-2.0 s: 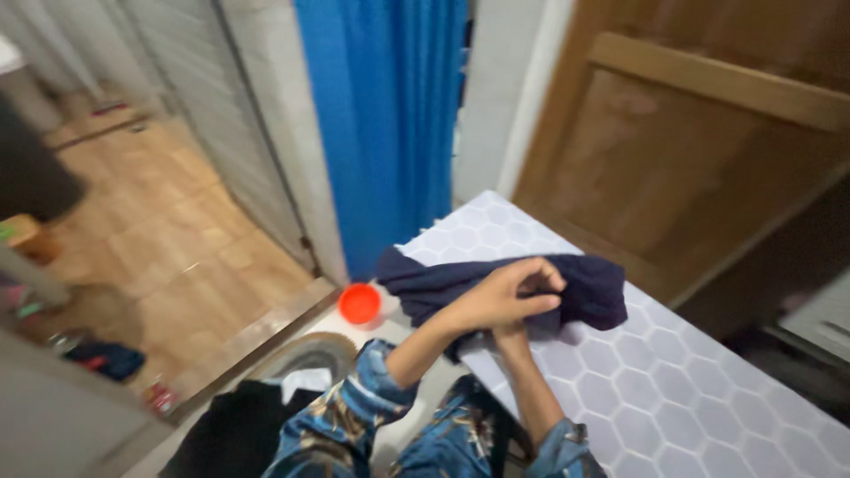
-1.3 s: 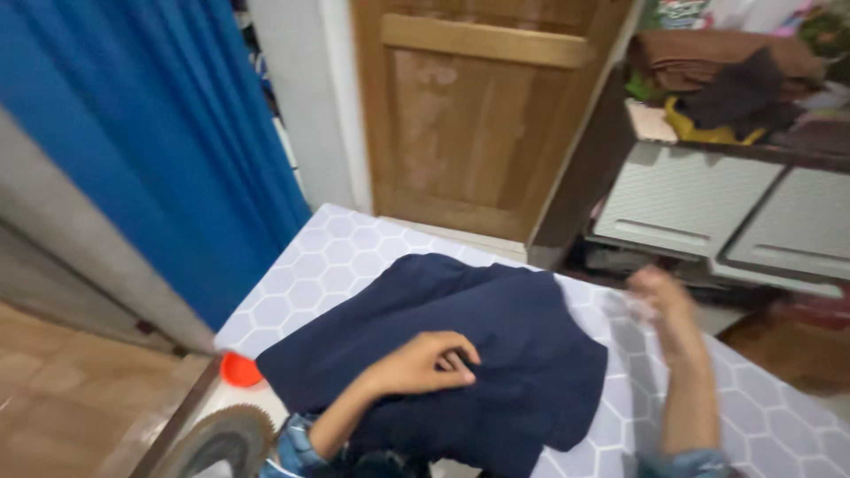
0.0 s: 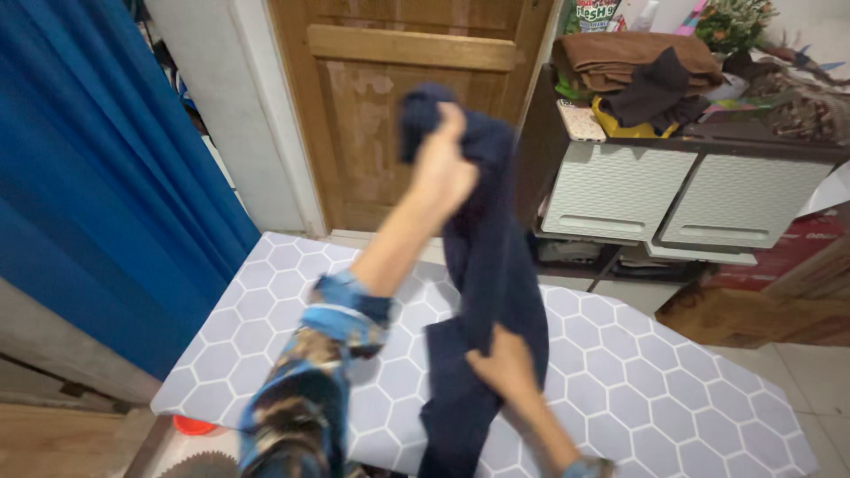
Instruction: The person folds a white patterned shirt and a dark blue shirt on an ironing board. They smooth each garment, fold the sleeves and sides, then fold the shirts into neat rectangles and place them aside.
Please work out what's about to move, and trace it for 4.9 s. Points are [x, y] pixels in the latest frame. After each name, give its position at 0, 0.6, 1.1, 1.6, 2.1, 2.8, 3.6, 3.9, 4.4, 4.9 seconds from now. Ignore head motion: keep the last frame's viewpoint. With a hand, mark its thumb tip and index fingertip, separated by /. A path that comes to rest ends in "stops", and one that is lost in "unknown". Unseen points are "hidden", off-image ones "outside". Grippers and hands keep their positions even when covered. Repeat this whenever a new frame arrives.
dark blue shirt: [489, 266] [430, 291] [451, 312] [491, 187] [448, 309] [453, 333] [451, 346] [461, 346] [456, 347] [454, 350]
left hand: [448, 101]/[470, 106] [287, 302]/[290, 290] [311, 301]/[332, 305] [325, 121]/[355, 120] [288, 297]/[291, 286] [271, 351]/[269, 363] [367, 353]/[353, 319] [366, 340]/[345, 304] [386, 347]/[373, 309] [468, 310]/[462, 279]
right hand: [475, 354]/[488, 331] [547, 319]/[552, 303] [656, 311]/[654, 306] [711, 184]/[711, 179] [657, 334]/[662, 326] [639, 394]/[678, 419] [566, 383]/[590, 354] [580, 367]/[613, 342] [550, 360]/[565, 328] [472, 320]/[470, 289]

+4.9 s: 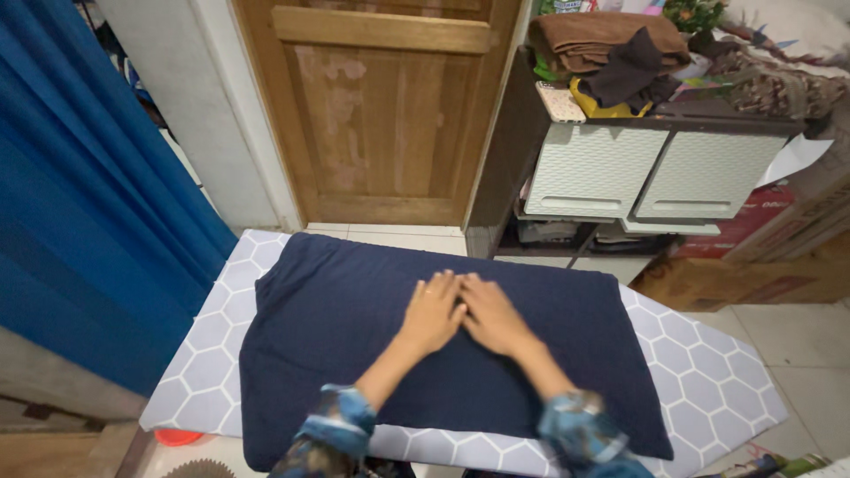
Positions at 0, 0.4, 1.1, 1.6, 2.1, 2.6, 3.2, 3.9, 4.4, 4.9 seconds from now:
dark blue shirt: [445, 345] [444, 350] [442, 353] [433, 352] [425, 345] [417, 333] [404, 333] [399, 330] [403, 335] [395, 340]
left hand: [457, 305]/[450, 274] [344, 285]/[331, 256] [421, 284]/[409, 256] [334, 261]/[319, 239] [298, 246]/[275, 245] [267, 246]/[269, 241] [264, 254]/[261, 273] [257, 369]/[239, 380] [257, 389]/[227, 392] [233, 402]/[218, 393]
right hand: [462, 315]/[458, 284] [559, 313]/[573, 285] [506, 292]/[511, 271] [535, 304]/[536, 280] [355, 284]/[363, 250] [355, 282]/[361, 252] [310, 356]/[296, 312] [301, 324]/[298, 296] [264, 306]/[271, 291] [265, 279]/[265, 264]

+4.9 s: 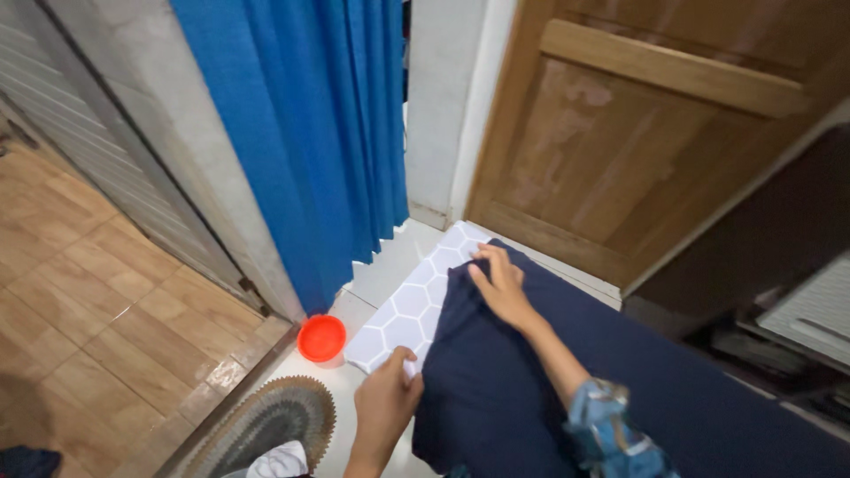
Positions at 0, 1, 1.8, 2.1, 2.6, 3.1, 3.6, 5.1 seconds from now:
dark blue shirt: [591, 398] [606, 417] [596, 414] [622, 426] [607, 420] [625, 418] [624, 418] [631, 392]
left hand: [419, 374]/[411, 358] [526, 314]/[517, 272] [615, 330]/[608, 296] [612, 327]/[610, 298] [619, 337]/[619, 306] outside/[701, 471] outside/[680, 473] [482, 292]/[473, 273]
right hand: [473, 270]/[476, 256] outside outside [641, 382]/[669, 352] outside outside outside outside

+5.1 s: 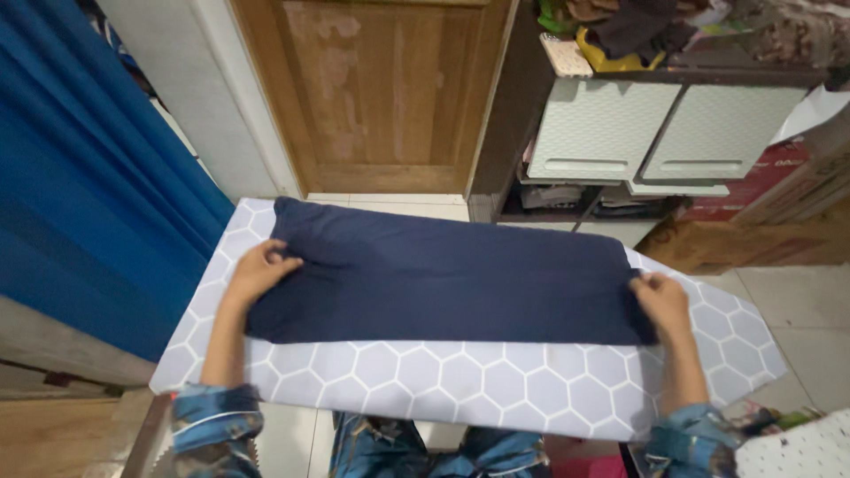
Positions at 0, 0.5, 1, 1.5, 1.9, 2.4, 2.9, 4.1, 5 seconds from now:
left hand: [298, 261]/[284, 247] [300, 254]/[285, 259] [264, 291]/[248, 292] [288, 264]/[257, 268] [307, 231]/[295, 228] [289, 281]/[264, 281] [275, 282]/[249, 277] [419, 272]/[408, 265] [448, 285]/[452, 273]
right hand: [634, 283]/[638, 288] [628, 282]/[638, 289] [624, 298]/[648, 311] [619, 293]/[642, 302] [645, 294]/[654, 305] [642, 310]/[658, 325] [641, 307]/[661, 325] [618, 280]/[639, 283] [643, 279]/[655, 286]

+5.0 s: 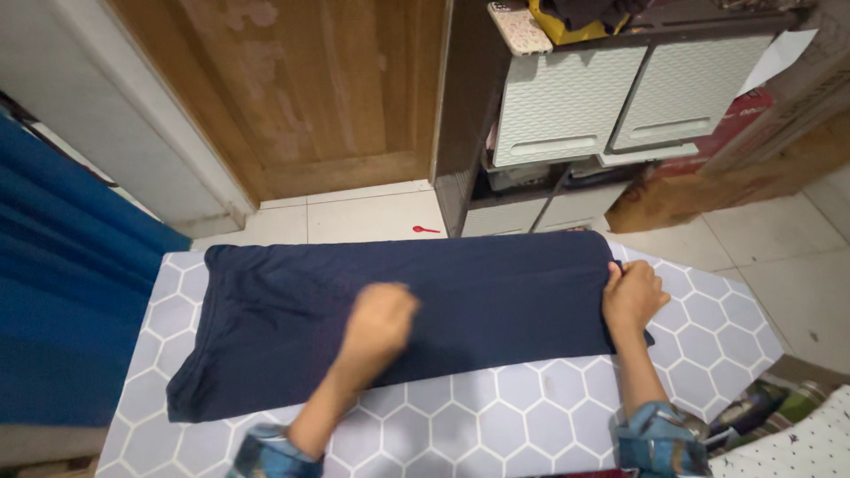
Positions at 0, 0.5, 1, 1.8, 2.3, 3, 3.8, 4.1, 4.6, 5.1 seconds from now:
dark blue shirt: [418, 312] [406, 318] [402, 309] [404, 308] [411, 303] [427, 308] [414, 310] stops
left hand: [410, 315]/[412, 301] [460, 366]/[444, 297] [500, 346]/[499, 285] [243, 365]/[217, 330] [248, 388]/[204, 339] [273, 322]/[284, 318] [263, 317]/[260, 295] [255, 339]/[254, 297] [252, 350]/[253, 304] [336, 361]/[307, 310]
right hand: [612, 264]/[625, 269] [444, 328]/[449, 283] [575, 298]/[601, 261] [479, 320]/[482, 272] [293, 280]/[300, 263] [326, 277]/[342, 263] [335, 327]/[323, 311] [375, 342]/[376, 337] [351, 357]/[337, 348] [332, 364]/[318, 320]

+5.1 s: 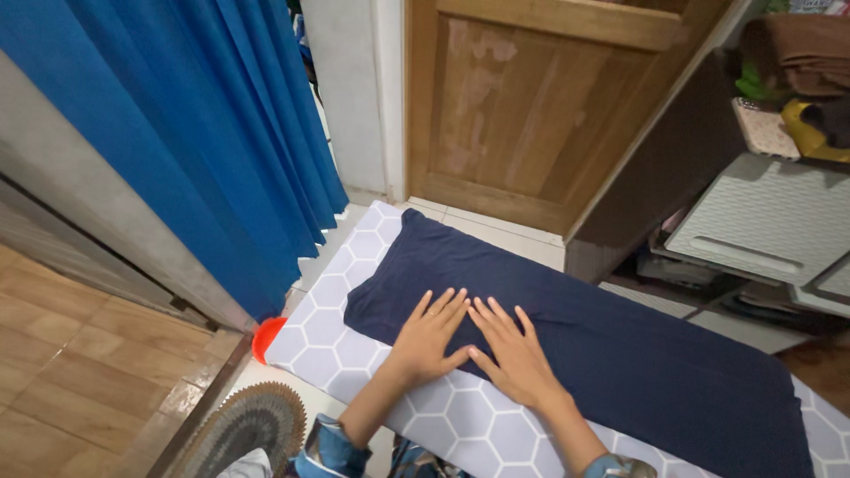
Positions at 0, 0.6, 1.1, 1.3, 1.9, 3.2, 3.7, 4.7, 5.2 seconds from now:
dark blue shirt: [564, 339] [555, 337] [554, 359] [555, 376] [547, 373] [538, 367] [545, 375] [531, 375] [521, 364]
left hand: [475, 349]/[470, 294] [394, 334]/[432, 302] [377, 370]/[414, 339] [359, 396]/[403, 369] [498, 332]/[505, 299] [439, 220]/[442, 208] [433, 253]/[431, 226] [580, 311]/[574, 275] [564, 266]/[541, 270]
right hand: [472, 350]/[475, 306] [761, 414]/[820, 441] [771, 475]/outside outside [522, 332]/[522, 297] [612, 320]/[629, 293] [614, 320]/[630, 292] [762, 361]/[780, 366] [736, 321]/[748, 340]

